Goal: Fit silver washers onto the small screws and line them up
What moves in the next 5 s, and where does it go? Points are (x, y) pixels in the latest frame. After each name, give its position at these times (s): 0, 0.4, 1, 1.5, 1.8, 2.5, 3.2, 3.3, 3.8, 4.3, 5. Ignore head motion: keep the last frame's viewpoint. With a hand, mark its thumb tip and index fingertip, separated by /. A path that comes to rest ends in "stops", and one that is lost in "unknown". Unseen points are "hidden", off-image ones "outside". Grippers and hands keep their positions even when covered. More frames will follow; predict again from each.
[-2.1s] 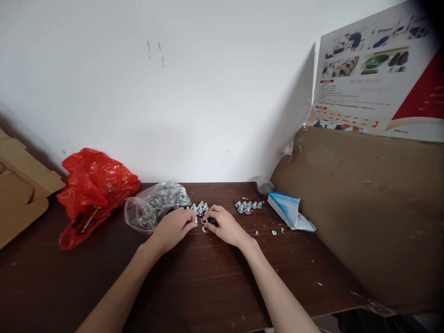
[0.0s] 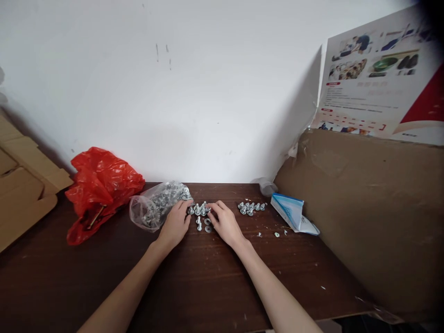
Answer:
small silver screw: (190, 211) (189, 210) (199, 210) (201, 212) (202, 210) (203, 210) stops
left hand: (188, 215)/(195, 202) (190, 214)/(193, 212) (200, 210)/(201, 208) (202, 212)/(202, 209) (203, 213)/(204, 205) (198, 206)/(203, 207) (194, 203)/(199, 204) (196, 205)/(201, 204) (194, 204)/(201, 211) (193, 204)/(201, 199) (191, 204)/(199, 198)

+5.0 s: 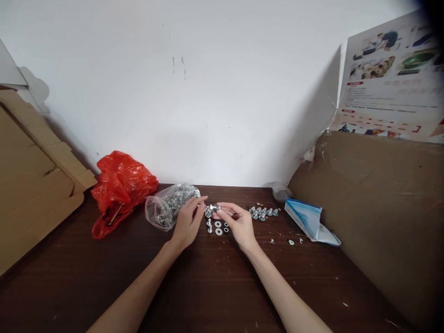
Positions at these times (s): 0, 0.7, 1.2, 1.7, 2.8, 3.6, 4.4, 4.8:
small silver screw: (215, 208) (215, 209) (213, 209) (212, 213) (211, 218) hidden (211, 212) (211, 211)
left hand: (203, 205)/(210, 199) (202, 204)/(207, 200) (207, 213)/(213, 202) (208, 208)/(207, 217) (208, 209)/(205, 218) (205, 206)/(201, 224) (209, 210)/(216, 211) (211, 213)/(218, 206)
right hand: (217, 211)/(217, 204) (216, 212)/(216, 206) (217, 212)/(216, 206) (213, 216)/(213, 210) (211, 219)/(210, 220) (204, 225)/(202, 215) (213, 215)/(209, 215) (214, 215)/(210, 214)

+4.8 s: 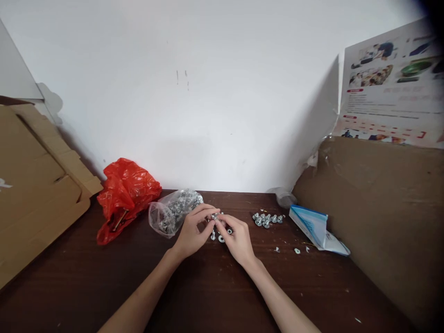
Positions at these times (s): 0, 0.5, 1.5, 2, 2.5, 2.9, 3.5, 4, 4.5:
small silver screw: (214, 217) (211, 220) (227, 212) (220, 217) (215, 220) (213, 220) (214, 221) (223, 218) (226, 225)
left hand: (214, 219)/(222, 213) (208, 213)/(214, 212) (209, 225)/(217, 229) (222, 230)/(216, 225) (214, 222)/(217, 218) (213, 221)/(217, 216) (213, 225)/(214, 227) (212, 220)/(213, 220) (202, 219)/(206, 213)
right hand: (218, 222)/(214, 220) (216, 223)/(212, 222) (224, 213)/(225, 218) (218, 219)/(223, 223) (215, 221)/(217, 219) (216, 220)/(217, 219) (217, 222)/(217, 217) (226, 216)/(224, 212) (226, 222)/(227, 222)

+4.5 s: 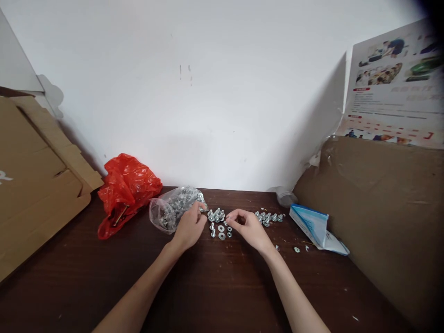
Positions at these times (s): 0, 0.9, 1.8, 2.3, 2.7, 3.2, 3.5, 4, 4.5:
left hand: (201, 216)/(206, 210) (201, 226)/(209, 224) (206, 224)/(210, 223) (209, 221)/(209, 225) (204, 225)/(208, 225) stops
right hand: (226, 219)/(226, 219) (236, 219)/(232, 213) (241, 218)/(237, 213) (238, 217)/(236, 215) (238, 217)/(237, 215) (237, 219)/(234, 217) (236, 215)/(233, 213) (234, 216)/(231, 217) (236, 214)/(233, 217)

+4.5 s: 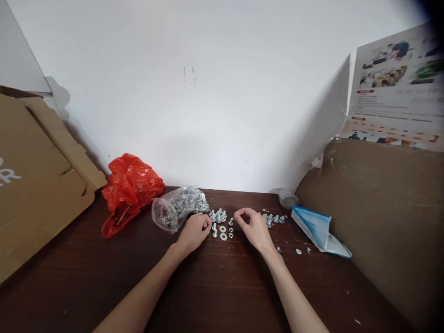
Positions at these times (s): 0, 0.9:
right hand: (238, 214)/(236, 217) (227, 225)/(222, 225)

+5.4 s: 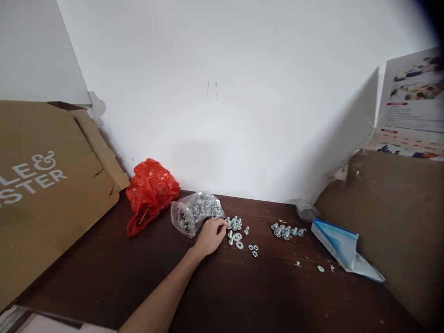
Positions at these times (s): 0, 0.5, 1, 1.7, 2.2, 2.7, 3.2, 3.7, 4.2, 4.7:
left hand: (225, 226)/(231, 228) (226, 227)/(232, 230) (224, 225)/(231, 228) (221, 224)/(229, 226) (222, 226)/(232, 223) (224, 228)/(233, 221) (222, 227)/(231, 224) (222, 226)/(229, 227) (224, 232)/(236, 229) (235, 240)/(239, 239)

